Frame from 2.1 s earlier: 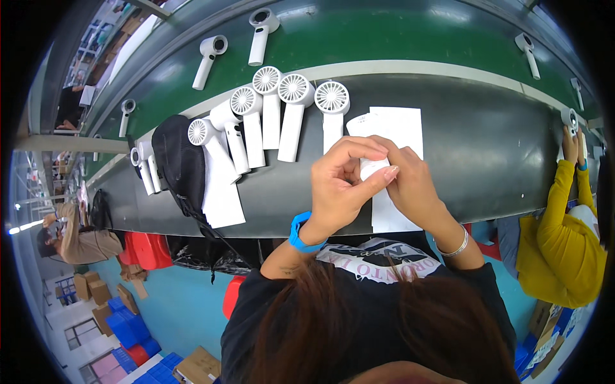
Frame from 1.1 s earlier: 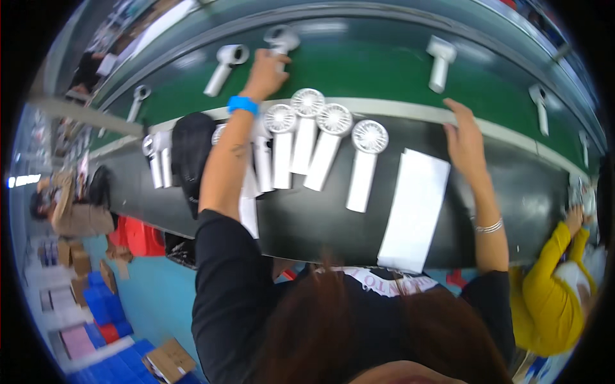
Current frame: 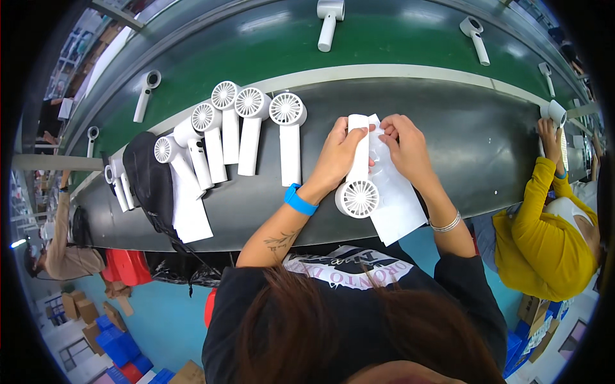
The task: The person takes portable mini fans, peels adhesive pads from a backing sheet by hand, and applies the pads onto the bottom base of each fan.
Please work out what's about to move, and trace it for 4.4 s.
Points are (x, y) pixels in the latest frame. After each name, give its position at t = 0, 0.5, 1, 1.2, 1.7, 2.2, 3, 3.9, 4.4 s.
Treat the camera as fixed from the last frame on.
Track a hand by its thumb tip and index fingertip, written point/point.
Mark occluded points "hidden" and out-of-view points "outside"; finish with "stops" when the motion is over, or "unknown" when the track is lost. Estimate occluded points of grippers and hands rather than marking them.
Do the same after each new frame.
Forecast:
white mini fan: (358, 168) (353, 166) (349, 174) (319, 178) (313, 179) (337, 167) (338, 165) stops
white backing sheet of adhesive pads: (391, 187) (373, 165) stops
small white adhesive pad: hidden (415, 141) (388, 179) (392, 176) (378, 189) (366, 194) stops
left hand: (361, 128)/(362, 126) (363, 142)/(362, 122) (349, 182)/(352, 151) (348, 191)/(334, 155) (327, 189)/(328, 160) (352, 212)/(354, 178) (350, 210)/(360, 178) stops
right hand: (386, 134)/(385, 130) (425, 139)/(427, 135) (399, 181)/(399, 174) (404, 177)/(411, 161) (389, 194)/(404, 174) (380, 200)/(398, 185) stops

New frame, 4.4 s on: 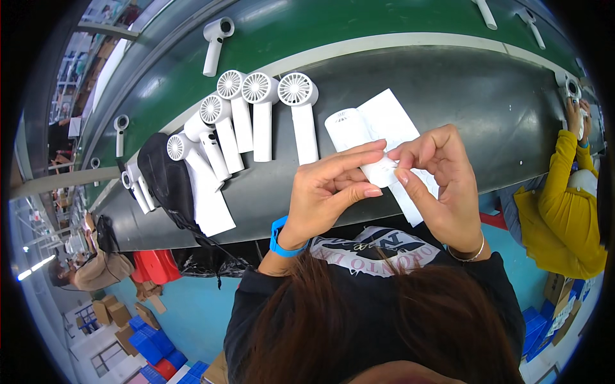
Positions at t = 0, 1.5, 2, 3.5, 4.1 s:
white mini fan: (357, 138) (340, 142) (362, 118) outside outside
white backing sheet of adhesive pads: (394, 136) (394, 136) (394, 136) (393, 161) (388, 151)
small white adhesive pad: (386, 170) (348, 158) (405, 103) hidden hidden
small white adhesive pad: hidden hidden hidden (378, 128) (425, 64)
left hand: (376, 189)/(381, 151) (362, 164)/(351, 147) (312, 113)/(330, 115) (394, 166)/(363, 105) (145, 125)/(147, 99)
right hand: (399, 174)/(423, 160) (357, 158)/(344, 134) (384, 129)/(371, 118) (387, 122)/(388, 118) (434, 83)/(435, 67)

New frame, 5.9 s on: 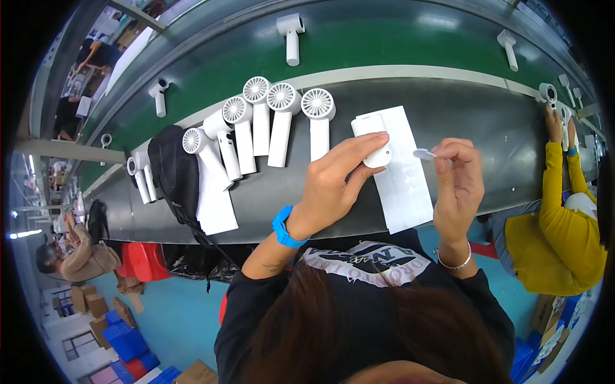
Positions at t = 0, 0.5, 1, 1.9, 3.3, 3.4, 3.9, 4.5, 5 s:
white mini fan: (372, 139) (379, 146) (381, 145) (381, 145) (381, 145) (381, 145) (382, 147) (383, 148) (375, 147)
small white adhesive pad: (424, 154) (397, 173) (397, 172) (399, 172) (400, 173) (401, 173) (407, 175) (409, 178) (378, 179)
left hand: (370, 164)/(384, 136) (386, 191)/(392, 158) (386, 189)/(395, 158) (389, 188)/(398, 157) (392, 189)/(400, 159) (394, 187)/(401, 158) (399, 191)/(406, 162) (405, 190)/(411, 164) (381, 184)/(380, 167)
right hand: (436, 159)/(438, 153) (410, 179)/(433, 146) (411, 181)/(434, 149) (414, 180)/(438, 149) (415, 181)/(440, 153) (414, 181)/(440, 153) (424, 179)/(441, 152) (427, 183)/(437, 152) (387, 180)/(376, 146)

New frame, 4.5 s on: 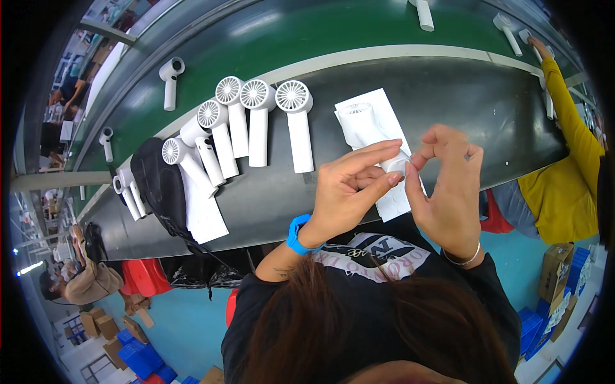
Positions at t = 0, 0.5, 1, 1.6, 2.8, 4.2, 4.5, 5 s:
white mini fan: (367, 134) (331, 145) (333, 127) outside (247, 34) stops
white mini fan: (423, 12) (423, 12) (423, 12) (423, 12) (423, 12) (352, 145) (349, 159) (345, 141)
small white adhesive pad: (397, 165) (365, 168) (374, 160) hidden hidden hidden hidden hidden
small white adhesive pad: hidden hidden hidden hidden hidden (413, 102) (435, 132) (397, 170)
left hand: (395, 179)/(399, 150) (368, 175)/(365, 156) (376, 172)/(372, 148) (381, 167)/(391, 158) (390, 171)/(373, 123) (378, 146)/(366, 112) (376, 157)/(370, 129) (375, 172)/(377, 147)
right hand: (417, 169)/(425, 135) (375, 168)/(360, 134) (385, 156)/(360, 129) (369, 24)/(347, 11) (403, 125)/(402, 122) (425, 118)/(429, 100) (443, 136)/(444, 128) (412, 171)/(427, 137)

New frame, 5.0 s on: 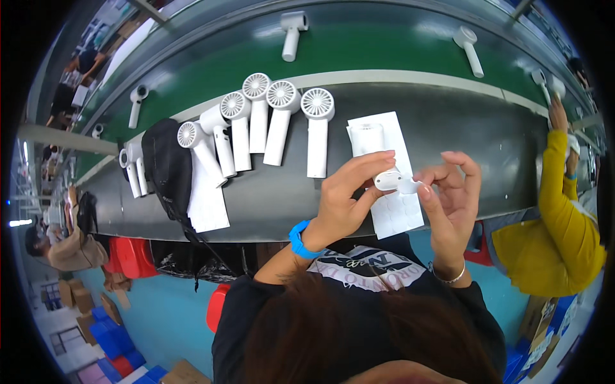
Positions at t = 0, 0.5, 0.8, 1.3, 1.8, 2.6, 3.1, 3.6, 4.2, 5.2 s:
white mini fan: (373, 149) (391, 151) (393, 150) (397, 149) (404, 147) (412, 144) (404, 139) (364, 126) (346, 26) (275, 29)
small white adhesive pad: (408, 185) (403, 186) (404, 186) (404, 185) (405, 184) (407, 186) (396, 183) (373, 167) hidden hidden
left hand: (385, 186)/(392, 163) (393, 206)/(400, 166) (393, 204)/(401, 166) (394, 206)/(401, 165) (393, 202)/(401, 166) (400, 201)/(406, 169) (391, 193)/(396, 164) (380, 168)/(376, 154) (381, 155)/(380, 142) (387, 179)/(377, 135)
right hand: (422, 188)/(439, 159) (413, 194)/(438, 165) (414, 193)/(436, 167) (413, 193)/(437, 167) (414, 192)/(437, 167) (419, 190)/(443, 167) (431, 177)/(454, 148) (376, 169)/(368, 145) (368, 46)/(344, 31) (397, 152)/(397, 150)

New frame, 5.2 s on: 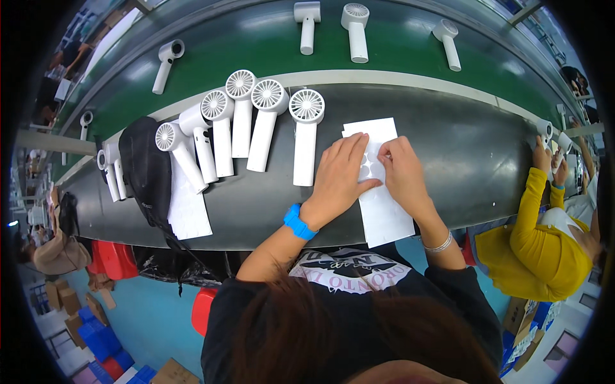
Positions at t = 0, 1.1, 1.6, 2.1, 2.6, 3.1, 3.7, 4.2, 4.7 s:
white mini fan: (357, 31) (380, 119) (358, 146) (374, 154) stops
white backing sheet of adhesive pads: (379, 182) (394, 192) stops
small white adhesive pad: hidden (410, 78) (430, 174) (391, 192) stops
left hand: (374, 184)/(366, 138) (381, 166)/(375, 124) (350, 175)/(361, 148) (375, 202)/(385, 165) (381, 209)/(391, 168) (382, 207)/(392, 168) (381, 208)/(391, 167) (386, 206)/(394, 169) (386, 205)/(393, 173)
right hand: (386, 156)/(386, 154) (391, 134)/(421, 91) (437, 179)/(444, 172) (402, 194)/(420, 172) (407, 193)/(426, 175) stops

